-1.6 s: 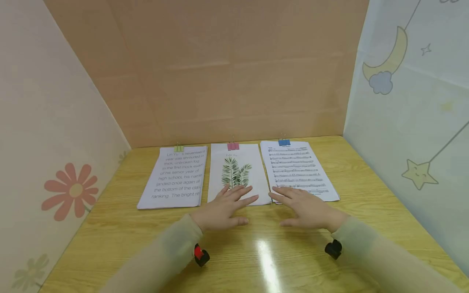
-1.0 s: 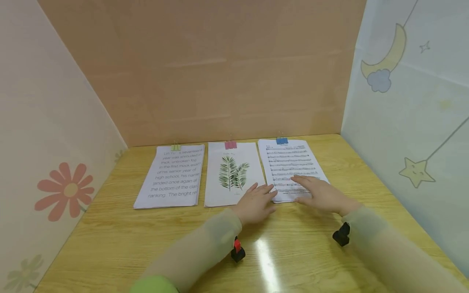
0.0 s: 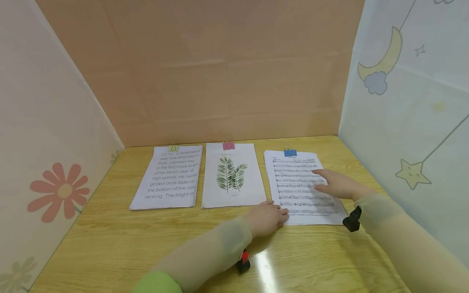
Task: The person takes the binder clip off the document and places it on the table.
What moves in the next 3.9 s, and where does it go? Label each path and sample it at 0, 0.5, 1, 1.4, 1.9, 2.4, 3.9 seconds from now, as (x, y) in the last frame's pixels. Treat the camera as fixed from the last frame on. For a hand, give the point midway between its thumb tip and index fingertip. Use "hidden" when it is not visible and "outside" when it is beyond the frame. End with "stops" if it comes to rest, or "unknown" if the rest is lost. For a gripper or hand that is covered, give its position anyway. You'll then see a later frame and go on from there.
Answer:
sheet music stack: (303, 185) (315, 209) (314, 222) (315, 223) (315, 223) (313, 217) (255, 221)
blue binder clip: (290, 152) (306, 168) (307, 176) (308, 176) (310, 174) (312, 164) (245, 166)
left hand: (292, 225) (292, 250) (288, 265) (287, 265) (286, 265) (285, 252) (246, 153)
right hand: (318, 180) (325, 180) (331, 187) (334, 189) (339, 178) (340, 170) (271, 165)

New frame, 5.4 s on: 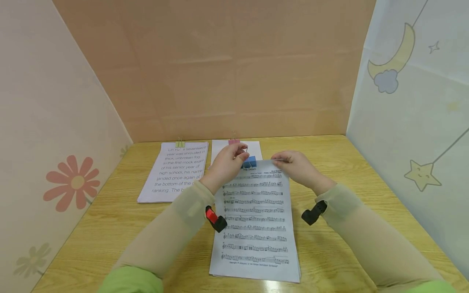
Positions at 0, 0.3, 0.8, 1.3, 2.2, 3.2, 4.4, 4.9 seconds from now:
sheet music stack: (255, 218) (259, 220) (272, 222) (292, 220) (323, 217) (338, 212) stops
blue binder clip: (249, 162) (246, 159) (242, 161) (243, 167) (269, 193) (287, 195) (284, 197) (284, 197)
left hand: (252, 151) (248, 148) (243, 150) (244, 158) (274, 184) (294, 185) (313, 251) (314, 248)
right hand: (276, 163) (280, 165) (296, 166) (318, 167) (347, 168) (364, 165) (361, 168) (355, 166)

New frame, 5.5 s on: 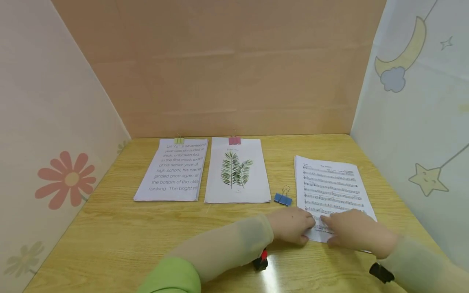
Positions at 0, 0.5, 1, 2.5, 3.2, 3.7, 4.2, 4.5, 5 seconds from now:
sheet music stack: (334, 198) (331, 192) (335, 177) (340, 163) stops
paper stack with leaf illustration: (237, 168) (237, 168) (237, 168) (238, 169) (246, 181) (250, 190) (252, 198) (253, 200) (255, 208)
pink binder clip: (234, 141) (234, 141) (234, 141) (235, 141) (241, 148) (247, 154) (248, 160) (248, 162) (248, 166)
left hand: (313, 240) (312, 234) (287, 230) (220, 191) (228, 207) (232, 220) (234, 230) (234, 233) (234, 243)
right hand: (330, 233) (332, 228) (339, 210) (347, 193) (345, 192) (344, 191) (328, 184) (295, 170) (273, 169)

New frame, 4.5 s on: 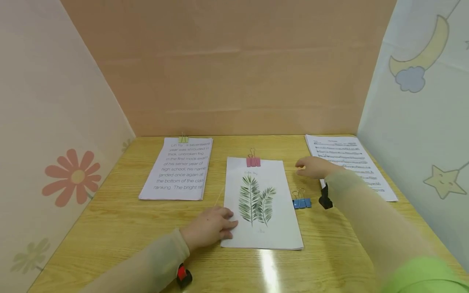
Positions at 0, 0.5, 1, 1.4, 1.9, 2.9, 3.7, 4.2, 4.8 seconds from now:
paper stack with leaf illustration: (259, 201) (260, 208) (260, 210) stops
left hand: (239, 233) (239, 243) (239, 245) (239, 245) (239, 245) (239, 238) (246, 163) (250, 145) (251, 143)
right hand: (301, 171) (278, 169) (280, 174) (280, 173) (281, 164) (282, 160) stops

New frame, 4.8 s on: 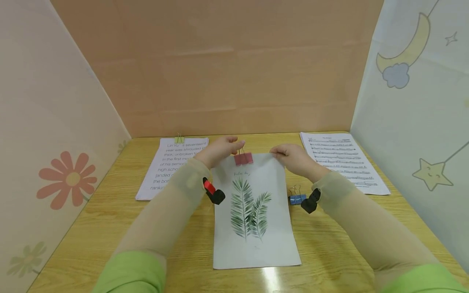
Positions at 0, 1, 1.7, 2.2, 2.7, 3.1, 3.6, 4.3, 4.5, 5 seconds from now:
paper stack with leaf illustration: (254, 209) (253, 209) (253, 208) (254, 209) (255, 209) (258, 208) (262, 213) (264, 210) (264, 208) (262, 207)
pink binder clip: (243, 159) (244, 159) (244, 156) (242, 154) (232, 152) (217, 158) (212, 174) (210, 190) (212, 197) (212, 200)
left hand: (246, 141) (249, 144) (249, 141) (246, 139) (234, 136) (218, 144) (212, 161) (213, 177) (216, 185) (217, 187)
right hand: (276, 154) (277, 155) (278, 155) (279, 155) (281, 156) (283, 156) (282, 159) (286, 156) stops

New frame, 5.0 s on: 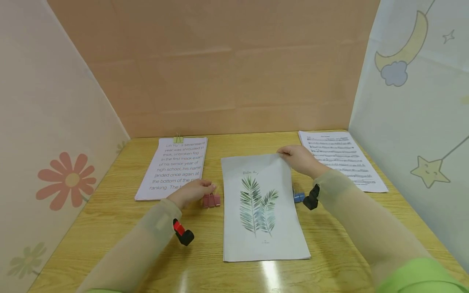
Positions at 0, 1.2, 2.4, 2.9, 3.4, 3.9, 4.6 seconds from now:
paper stack with leaf illustration: (261, 206) (257, 201) (255, 197) (254, 198) (254, 197) (257, 187) (272, 170)
left hand: (217, 187) (245, 246) (244, 243) (246, 243) (246, 242) (244, 234) (208, 198)
right hand: (283, 154) (278, 152) (274, 156) (267, 187) (260, 236) (264, 223) (282, 200)

